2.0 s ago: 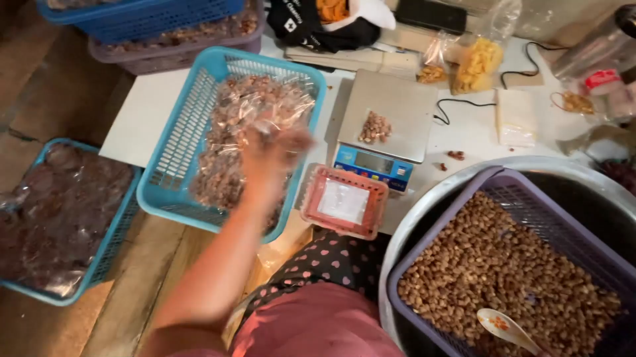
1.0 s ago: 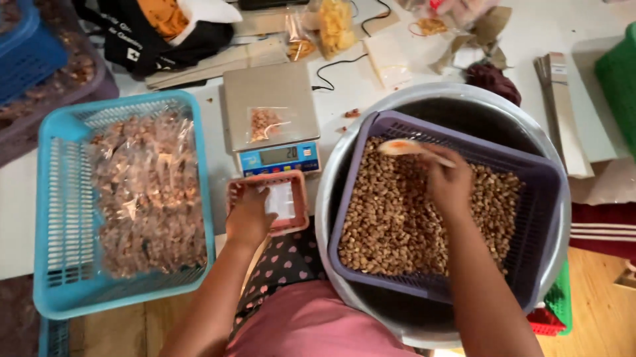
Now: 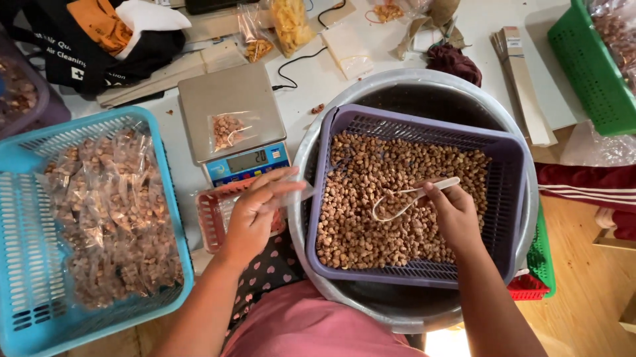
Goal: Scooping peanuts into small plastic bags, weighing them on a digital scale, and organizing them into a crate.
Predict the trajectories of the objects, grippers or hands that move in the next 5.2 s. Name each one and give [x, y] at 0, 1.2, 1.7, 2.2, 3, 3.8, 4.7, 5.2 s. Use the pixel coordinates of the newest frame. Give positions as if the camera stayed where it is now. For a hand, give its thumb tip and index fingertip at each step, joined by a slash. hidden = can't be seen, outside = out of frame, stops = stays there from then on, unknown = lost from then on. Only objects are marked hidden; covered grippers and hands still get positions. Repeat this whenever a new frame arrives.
white spoon with orange flower: [410, 198] [452, 193] [443, 233] stops
small clear bag of peanuts: [231, 130] [231, 130] [231, 130] [262, 158] [360, 222] [368, 221] [349, 221] [223, 118]
small clear bag of peanuts: [288, 193] [383, 204] [227, 104] [220, 100] stops
left hand: [278, 192]/[301, 182] [388, 224]/[389, 196] [236, 98]/[240, 93] [251, 153]/[250, 145] [359, 204]/[352, 209] [365, 208]/[370, 206] [346, 202]/[367, 209] [262, 131]/[225, 89]
right hand: [424, 183]/[416, 186] [467, 210]/[454, 198] [460, 240]/[455, 232] [459, 239]/[454, 232] [457, 238]/[452, 232] [457, 238]/[452, 231] [458, 239]/[453, 232] [461, 240]/[457, 235]

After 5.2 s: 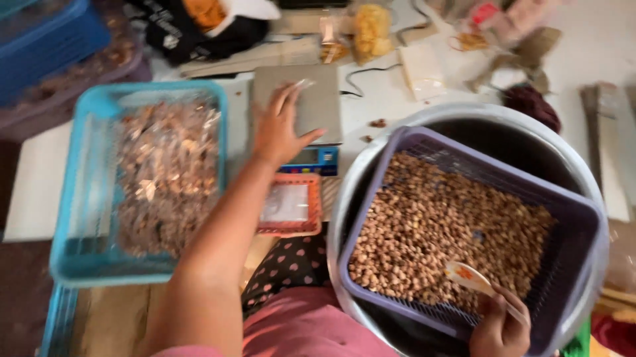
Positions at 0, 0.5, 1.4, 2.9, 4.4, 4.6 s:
white spoon with orange flower: [478, 284] [480, 279] [476, 274] [504, 271] [508, 291] [514, 288]
small clear bag of peanuts: [288, 111] [282, 120] [282, 120] [282, 120] [294, 140] [340, 178]
small clear bag of peanuts: [295, 89] [128, 156] hidden hidden hidden hidden
small clear bag of peanuts: hidden hidden [289, 201] [440, 269] [314, 100] [314, 100]
left hand: [324, 132]/[302, 84] [121, 167]/[123, 161] [287, 208]/[285, 193] [432, 281]/[438, 277] [294, 134]/[296, 130] [367, 175]/[370, 158]
right hand: [502, 296]/[499, 289] [506, 285]/[499, 281] [488, 280]/[483, 275] [528, 275]/[515, 270] [535, 300]/[527, 290] [541, 297]/[531, 286]

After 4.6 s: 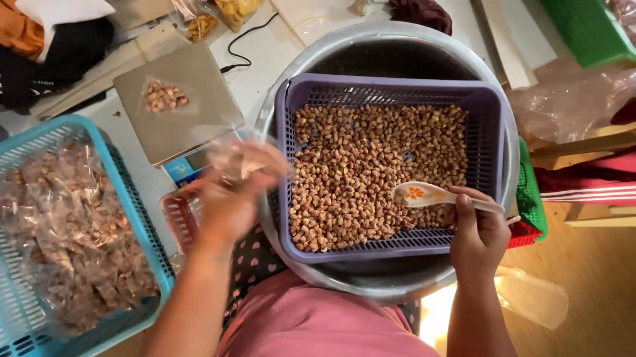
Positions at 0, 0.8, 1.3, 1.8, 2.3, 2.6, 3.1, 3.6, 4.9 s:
white spoon with orange flower: [439, 196] [445, 188] [445, 190] [448, 195] [425, 203] [422, 204] stops
small clear bag of peanuts: [238, 164] [373, 214] [371, 215] [204, 164] [165, 105] [156, 118] [156, 118] [156, 118] [306, 189]
small clear bag of peanuts: [164, 96] [164, 96] [164, 96] [164, 96] [164, 96] [306, 180] [335, 212] [336, 211] [138, 90]
left hand: [250, 152]/[244, 133] [370, 239]/[379, 192] [371, 240]/[376, 193] [214, 158]/[218, 160] [183, 92]/[162, 77] [288, 159]/[285, 134] [333, 186]/[349, 173] [335, 192]/[346, 179] [303, 180]/[315, 149]
right hand: [462, 194]/[453, 188] [475, 186]/[463, 182] [474, 187]/[462, 182] [475, 192]/[466, 188] [447, 201]/[437, 198] [443, 202]/[436, 198] stops

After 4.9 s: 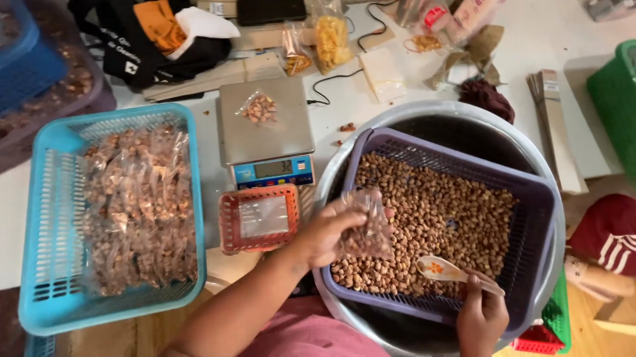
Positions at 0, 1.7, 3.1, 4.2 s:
white spoon with orange flower: [452, 273] hidden [450, 229] [462, 252]
small clear bag of peanuts: [366, 226] [146, 224] hidden hidden
small clear bag of peanuts: [258, 107] [130, 222] hidden hidden
small clear bag of peanuts: hidden hidden [373, 227] [272, 143]
left hand: [364, 217]/[380, 194] [167, 212]/[145, 207] [370, 234]/[375, 238] [281, 139]/[279, 128]

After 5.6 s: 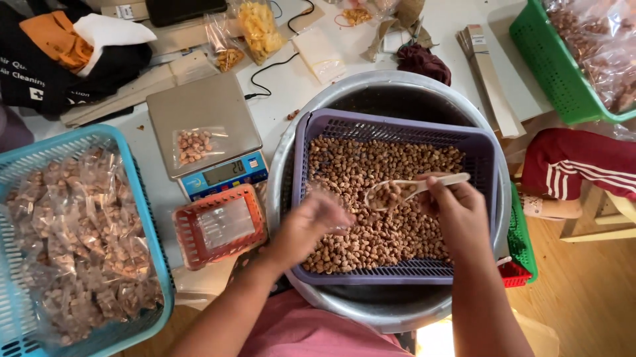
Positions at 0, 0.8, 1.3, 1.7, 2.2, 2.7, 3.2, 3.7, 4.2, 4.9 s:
white spoon with orange flower: [411, 189] [454, 193] [438, 198] [426, 200] [431, 212] [400, 221] stops
small clear bag of peanuts: [197, 145] [197, 145] [200, 168] [285, 204] [336, 233] [336, 233] [290, 200] [178, 120] [170, 129] [170, 129]
small clear bag of peanuts: [328, 208] [238, 131] [159, 116] [159, 116] [159, 116] [159, 116] [159, 116] [159, 116] [319, 193] [336, 215]
left hand: [338, 212]/[341, 214] [269, 128]/[276, 130] [216, 163]/[207, 157] [280, 185]/[288, 179] [334, 205]/[348, 211] [335, 205]/[349, 211] [288, 189]/[304, 192] [225, 125]/[198, 92] [314, 183]/[324, 169] [334, 204]/[346, 187]
right hand: [433, 180]/[422, 180] [480, 202]/[476, 190] [465, 202]/[459, 195] [452, 203]/[446, 196] [454, 214]/[448, 207] [416, 214]/[407, 214] stops

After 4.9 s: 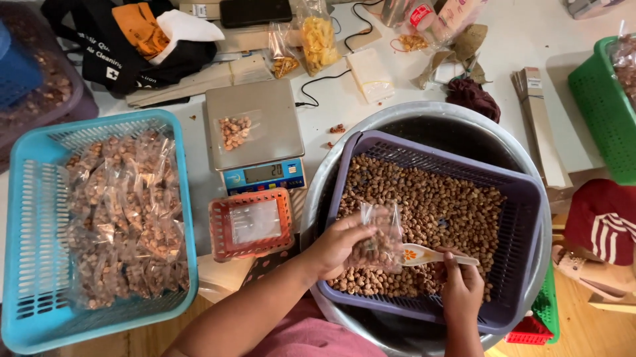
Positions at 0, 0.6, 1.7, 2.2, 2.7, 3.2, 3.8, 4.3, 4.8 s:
white spoon with orange flower: [429, 256] [433, 257] [432, 258] [433, 259] hidden hidden [399, 235] [420, 230] [451, 232]
small clear bag of peanuts: [237, 131] [237, 131] [375, 260] [291, 235] [201, 209] [115, 235] hidden hidden hidden
small clear bag of peanuts: [378, 240] [250, 110] [241, 109] [241, 109] [195, 198] [124, 219] hidden hidden hidden
small clear plastic bag: hidden hidden hidden hidden hidden hidden [265, 220] [294, 212] [388, 245]
left hand: [373, 227]/[386, 212] [261, 121]/[252, 105] [372, 223]/[394, 228] [269, 148]/[270, 140] [203, 182]/[183, 166] [150, 206]/[129, 202] [260, 216]/[258, 208] [304, 202]/[320, 197] [397, 259]/[400, 242]

